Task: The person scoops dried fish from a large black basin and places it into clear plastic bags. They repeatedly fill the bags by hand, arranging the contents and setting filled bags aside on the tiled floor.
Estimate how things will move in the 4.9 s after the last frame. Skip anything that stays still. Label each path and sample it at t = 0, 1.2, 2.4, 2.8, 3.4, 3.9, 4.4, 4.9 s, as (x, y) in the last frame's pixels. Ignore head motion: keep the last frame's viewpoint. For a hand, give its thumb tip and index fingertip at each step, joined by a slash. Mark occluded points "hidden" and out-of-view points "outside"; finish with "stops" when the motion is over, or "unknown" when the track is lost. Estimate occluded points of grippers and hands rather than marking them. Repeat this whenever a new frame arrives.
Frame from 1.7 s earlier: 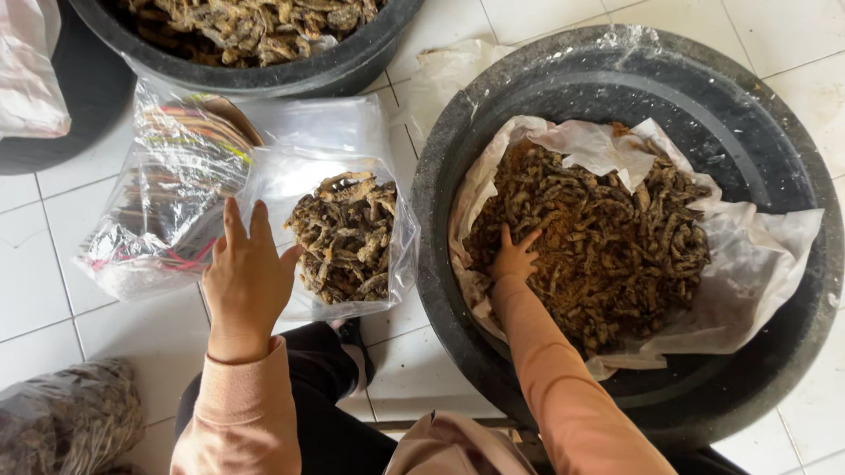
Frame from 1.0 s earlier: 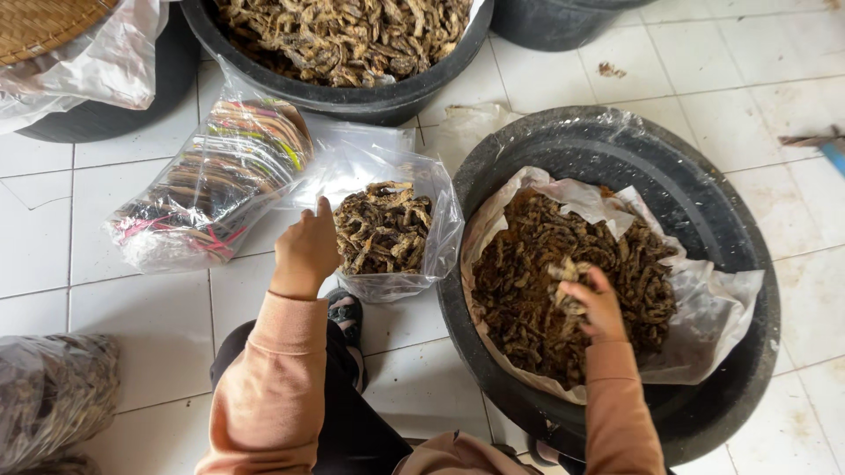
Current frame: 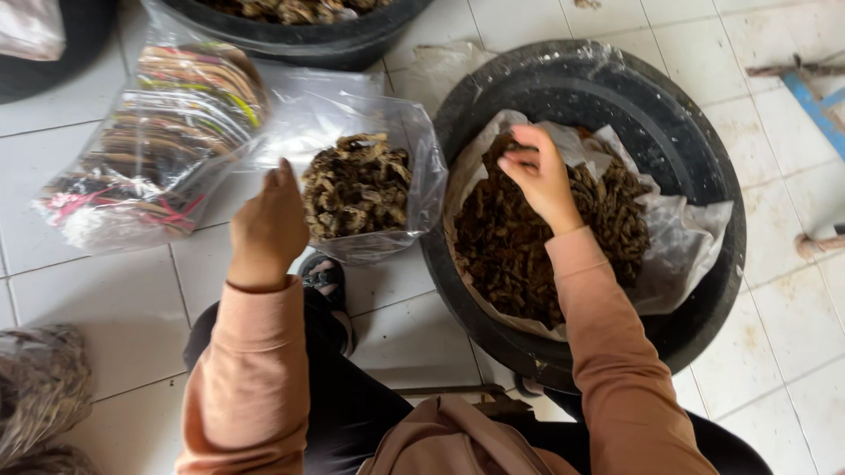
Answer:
handful of dried fish: hidden hidden hidden hidden (569, 224) (442, 103) hidden hidden
left hand: (292, 215)/(278, 159) (401, 167)/(388, 130) (386, 176)/(374, 143) (314, 165)/(305, 140) (310, 213)/(281, 157) (345, 237)/(278, 152) (342, 239)/(275, 147) (434, 237)/(411, 184)
right hand: (500, 166)/(512, 130) (483, 243)/(475, 198) (508, 304)/(493, 255) (508, 311)/(491, 265) (554, 238)/(565, 221) (429, 132)/(421, 76) (470, 155)/(470, 124) (599, 254)/(635, 257)

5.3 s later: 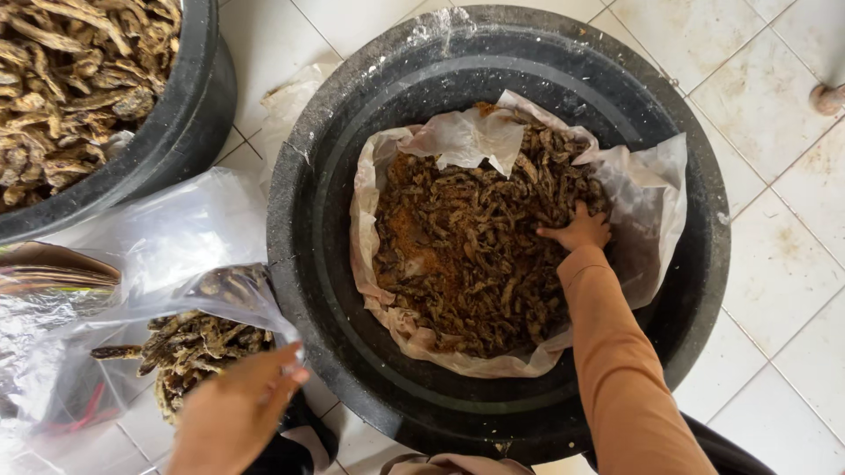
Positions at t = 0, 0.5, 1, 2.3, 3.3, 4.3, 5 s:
clear plastic bag of dried fish: (198, 350) (205, 356) (196, 362) (185, 344) (185, 350) (185, 354) (179, 359)
left hand: (288, 364)/(288, 339) (127, 306)/(140, 286) (91, 314)/(12, 295) (125, 393)/(93, 361) (115, 362)/(79, 349) (91, 390)/(84, 376) (87, 393)/(92, 376)
right hand: (536, 231)/(579, 198) (521, 262)/(556, 228) (536, 251)/(578, 236) (374, 235)/(374, 201) (505, 291)/(541, 255) (480, 351)/(512, 297) (499, 339)/(525, 291)

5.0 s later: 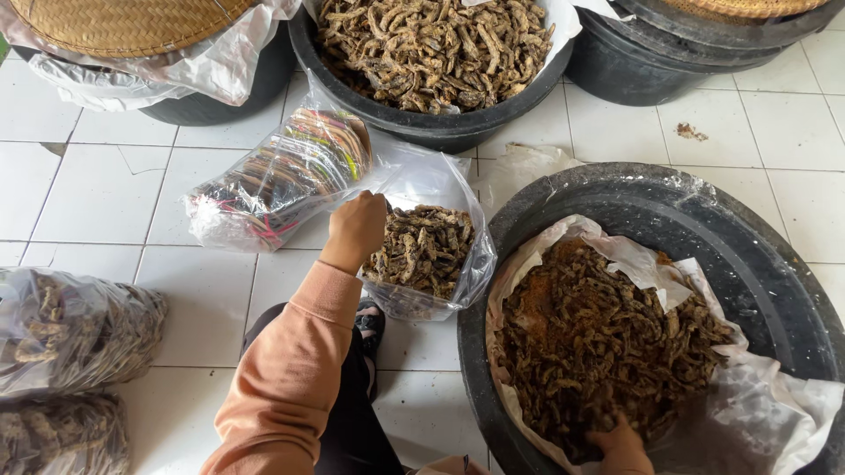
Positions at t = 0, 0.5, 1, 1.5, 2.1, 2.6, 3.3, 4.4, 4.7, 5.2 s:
clear plastic bag of dried fish: (420, 247) (422, 234) (417, 235) (421, 228) (403, 224) (417, 233) stops
handful of dried fish: (607, 412) (727, 372) (487, 180) hidden hidden hidden hidden hidden hidden hidden
left hand: (367, 222)/(373, 216) (363, 204)/(375, 189) (374, 186)/(382, 182) (392, 231)/(356, 251) (354, 197)/(346, 228) (382, 229)/(374, 243) (383, 207)/(353, 183) (496, 305)/(499, 289) (496, 302)/(499, 285) (493, 293)/(499, 278)
right hand: (581, 433)/(625, 416) (698, 378)/(746, 367) (468, 216)/(490, 152) (471, 190)/(510, 191) (507, 180)/(512, 209) (483, 191)/(487, 216) (591, 275)/(585, 285) (630, 336)/(655, 338) (644, 310)/(668, 312) (585, 344)/(613, 329)

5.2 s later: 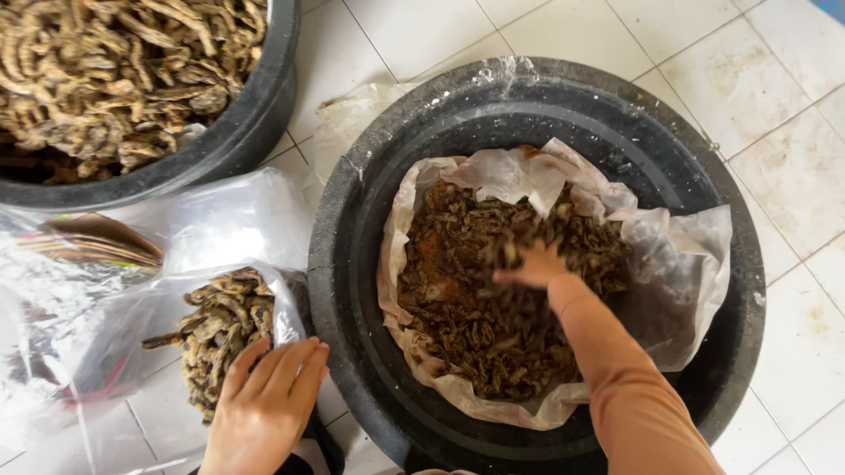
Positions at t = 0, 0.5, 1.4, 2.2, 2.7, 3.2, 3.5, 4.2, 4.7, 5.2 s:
clear plastic bag of dried fish: (218, 336) (218, 336) (229, 331) (207, 341) (247, 343) (247, 326) (247, 326) (247, 326) (255, 330) (244, 311)
handful of dried fish: hidden hidden hidden hidden hidden hidden hidden (409, 341) (135, 398) hidden
left hand: (322, 369)/(318, 349) (53, 398)/(44, 391) (192, 377)/(164, 345) (171, 405)/(97, 369) (136, 391)/(149, 344) (128, 393)/(132, 337) (143, 392)/(154, 340) (131, 406)/(97, 339) (141, 388)/(84, 373) (143, 389)/(154, 401)
right hand: (492, 280)/(513, 241) (493, 315)/(497, 277) (312, 352)/(294, 271) (444, 254)/(444, 228) (448, 371)/(467, 316) (475, 382)/(484, 323) (494, 359)/(496, 321) (435, 359)/(432, 326) (143, 405)/(127, 384) (417, 270)/(433, 257)

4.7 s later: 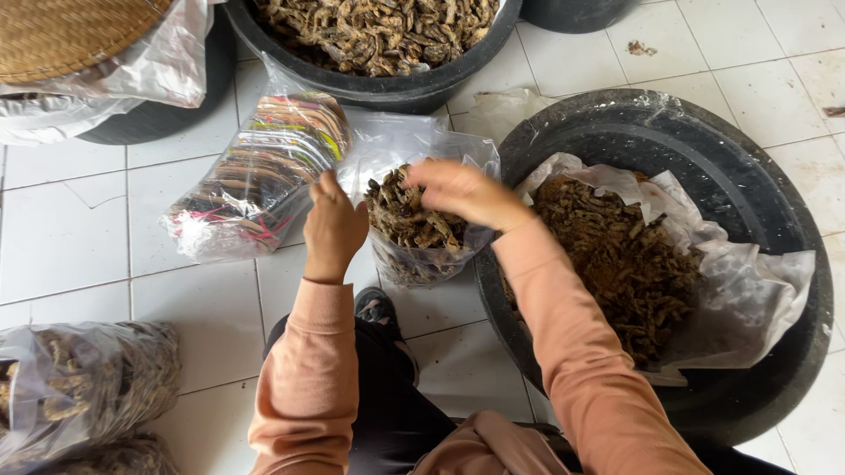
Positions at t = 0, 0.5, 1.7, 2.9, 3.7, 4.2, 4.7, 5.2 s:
clear plastic bag of dried fish: (420, 218) (416, 200) (412, 199) (323, 226) (314, 233) (311, 226) (323, 231) (279, 290)
single dried fish piece: hidden hidden hidden (484, 182) (484, 171) (448, 165) hidden hidden
left hand: (363, 208)/(329, 181) (363, 209)/(353, 227) (364, 210)/(354, 225) (239, 242)/(247, 268) (244, 247)/(261, 272) (245, 235)/(260, 264) (265, 247)/(283, 264) (221, 329)/(235, 348)
right hand: (420, 196)/(407, 181) (537, 234)/(553, 228) (495, 196)/(502, 164) (444, 269)/(453, 257) (471, 192)/(486, 180) (442, 190)/(454, 186) (373, 184)/(403, 188) (307, 213)/(326, 233)

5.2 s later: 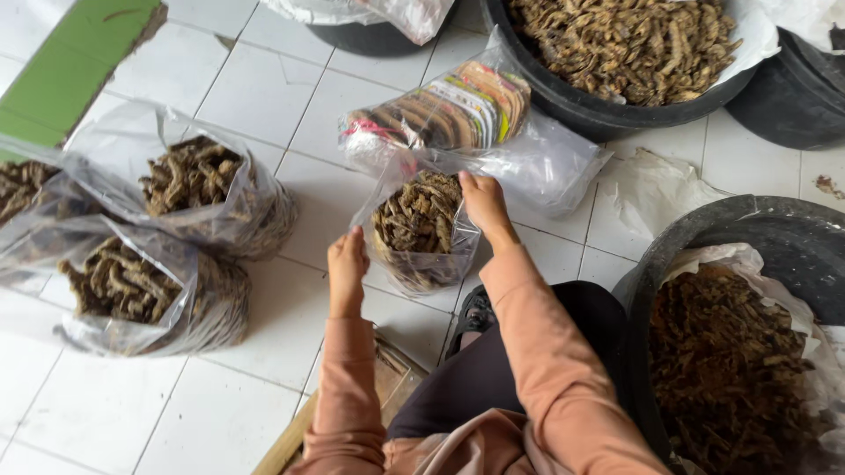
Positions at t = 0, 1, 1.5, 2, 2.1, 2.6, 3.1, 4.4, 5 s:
clear plastic bag of dried fish: (420, 222) (229, 273) stops
plastic bag of colorful paper labels: (438, 116) (438, 116) (438, 116) (438, 116) (438, 116) (438, 116) (438, 116) (442, 146) (417, 120)
left hand: (357, 228)/(360, 248) (143, 308)/(146, 333) (465, 210)/(454, 186) (360, 52)/outside (348, 55)/outside (372, 77)/outside (443, 130)/(446, 85) (393, 95)/(402, 90) (367, 107)/(372, 102)
right hand: (466, 174)/(469, 199) (478, 215)/(471, 211) outside (832, 471)/outside (824, 464)/outside outside (666, 388)/(686, 395) (646, 343)/(662, 343) (466, 122)/(459, 106)

